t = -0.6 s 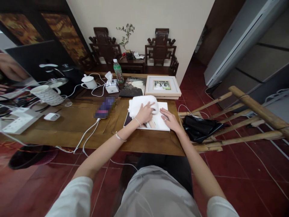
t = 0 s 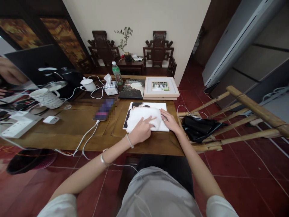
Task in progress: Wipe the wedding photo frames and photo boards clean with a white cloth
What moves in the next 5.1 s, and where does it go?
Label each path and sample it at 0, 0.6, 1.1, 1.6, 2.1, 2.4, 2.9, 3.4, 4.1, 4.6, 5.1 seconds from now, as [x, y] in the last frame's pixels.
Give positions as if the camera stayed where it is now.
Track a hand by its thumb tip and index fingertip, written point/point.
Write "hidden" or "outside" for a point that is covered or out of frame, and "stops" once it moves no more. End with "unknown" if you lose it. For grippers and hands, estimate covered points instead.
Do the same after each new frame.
white folded cloth: [143, 119] [144, 115] [145, 112] [148, 127] [156, 106] [143, 105] [126, 116] [134, 112] [127, 118] [123, 116] [127, 107]
left hand: [147, 129]/[155, 129] [149, 127]/[155, 127] [153, 123]/[159, 122] [156, 138]/[159, 138] [163, 108]/[166, 111] [149, 110]/[153, 111] [131, 125]/[137, 125] [139, 121]/[145, 118] [128, 127]/[135, 128] [125, 127]/[132, 128] [130, 115]/[136, 114]
right hand: [161, 117]/[157, 112] [161, 117]/[157, 112] [164, 113]/[161, 107] [163, 114]/[159, 110] [161, 117]/[157, 113] [160, 117]/[157, 112] [160, 117]/[158, 110] stops

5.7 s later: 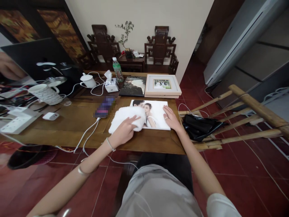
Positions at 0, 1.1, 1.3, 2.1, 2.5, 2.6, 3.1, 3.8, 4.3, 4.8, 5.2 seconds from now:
white folded cloth: [128, 120] [134, 106] [136, 102] [148, 107] [153, 116] [147, 123] [121, 114] [115, 111] [112, 110] [141, 117] [138, 116]
white wedding portrait photo board: [148, 114] [148, 114] [148, 114] [148, 114] [148, 114] [148, 114] [148, 114] [148, 114] [151, 109] [167, 100] [162, 109]
left hand: [129, 130]/[137, 130] [137, 114]/[142, 114] [142, 109]/[146, 109] [154, 116]/[159, 115] [161, 128]/[165, 128] [153, 134]/[158, 135] [125, 123]/[127, 127] [121, 118]/[119, 115] [118, 118]/[116, 116] [147, 131]/[147, 127] [140, 130]/[145, 131]
right hand: [163, 114]/[161, 106] [164, 114]/[161, 107] [164, 114]/[161, 107] [166, 111]/[165, 103] [170, 109]/[164, 103] [163, 112]/[161, 107] [160, 117]/[158, 111] [136, 123]/[130, 118] [149, 117]/[138, 108] [170, 105]/[183, 100] [170, 114]/[178, 109]

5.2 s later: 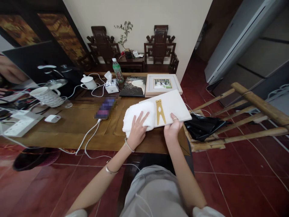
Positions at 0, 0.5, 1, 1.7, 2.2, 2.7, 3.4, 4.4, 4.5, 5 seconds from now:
white folded cloth: [139, 117] [133, 118] [131, 117] [128, 116] [125, 108] [118, 100] [131, 108] [133, 106] [132, 110] [131, 107]
white wedding portrait photo board: [163, 110] [154, 116] [153, 114] [149, 114] stops
left hand: [141, 131]/[146, 132] [134, 130]/[139, 132] [135, 128]/[136, 131] [134, 126]/[133, 129] [125, 115]/[127, 115] [118, 92]/[115, 99] [136, 117]/[138, 118] [132, 114]/[140, 114] [133, 120]/[140, 120] [130, 116]/[139, 116]
right hand: [171, 114]/[180, 109] [172, 122]/[173, 123] [169, 119]/[172, 124] [166, 117]/[169, 121] [159, 114]/[158, 109] [160, 114]/[158, 109] [160, 113]/[158, 109] [160, 113]/[159, 106] unknown

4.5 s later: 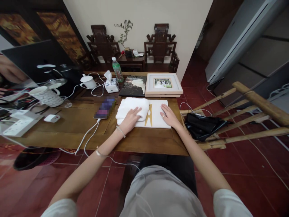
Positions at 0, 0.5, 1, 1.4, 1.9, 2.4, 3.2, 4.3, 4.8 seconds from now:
white folded cloth: [132, 110] [131, 107] [129, 122] [131, 106] [129, 118] [135, 104] [142, 105] [158, 101] [133, 104]
left hand: [133, 119]/[140, 120] [130, 116]/[139, 116] [125, 134]/[136, 134] [131, 113]/[139, 113] [129, 128]/[138, 127] [137, 113]/[146, 111] [145, 113]/[154, 112] [165, 102]/[165, 105] [135, 109]/[141, 110]

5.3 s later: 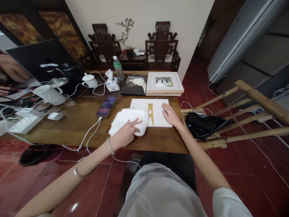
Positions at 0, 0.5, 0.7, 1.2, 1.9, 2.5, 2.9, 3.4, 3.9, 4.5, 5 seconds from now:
white folded cloth: [130, 123] [143, 109] [144, 122] [145, 103] [148, 105] [150, 125] [153, 103] [149, 101] [129, 107] [133, 102] [129, 122]
left hand: [129, 133]/[139, 133] [147, 120]/[155, 120] [145, 133]/[153, 134] [150, 112]/[157, 112] [153, 114]/[158, 112] [158, 134]/[162, 133] [161, 104]/[163, 104] [157, 103]/[160, 104] [131, 115]/[138, 115] [136, 111]/[142, 110] [130, 135]/[137, 136]

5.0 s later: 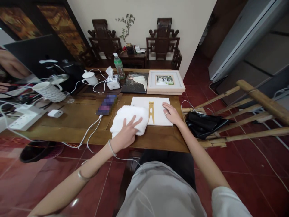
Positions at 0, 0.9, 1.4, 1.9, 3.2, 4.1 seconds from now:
white folded cloth: [130, 121] [130, 123] [134, 99] [132, 120] [146, 105] [148, 106]
left hand: [130, 133]/[138, 134] [131, 134]/[139, 136] [137, 105]/[143, 104] [132, 132]/[141, 133] [152, 113]/[157, 112] [155, 117]/[160, 115]

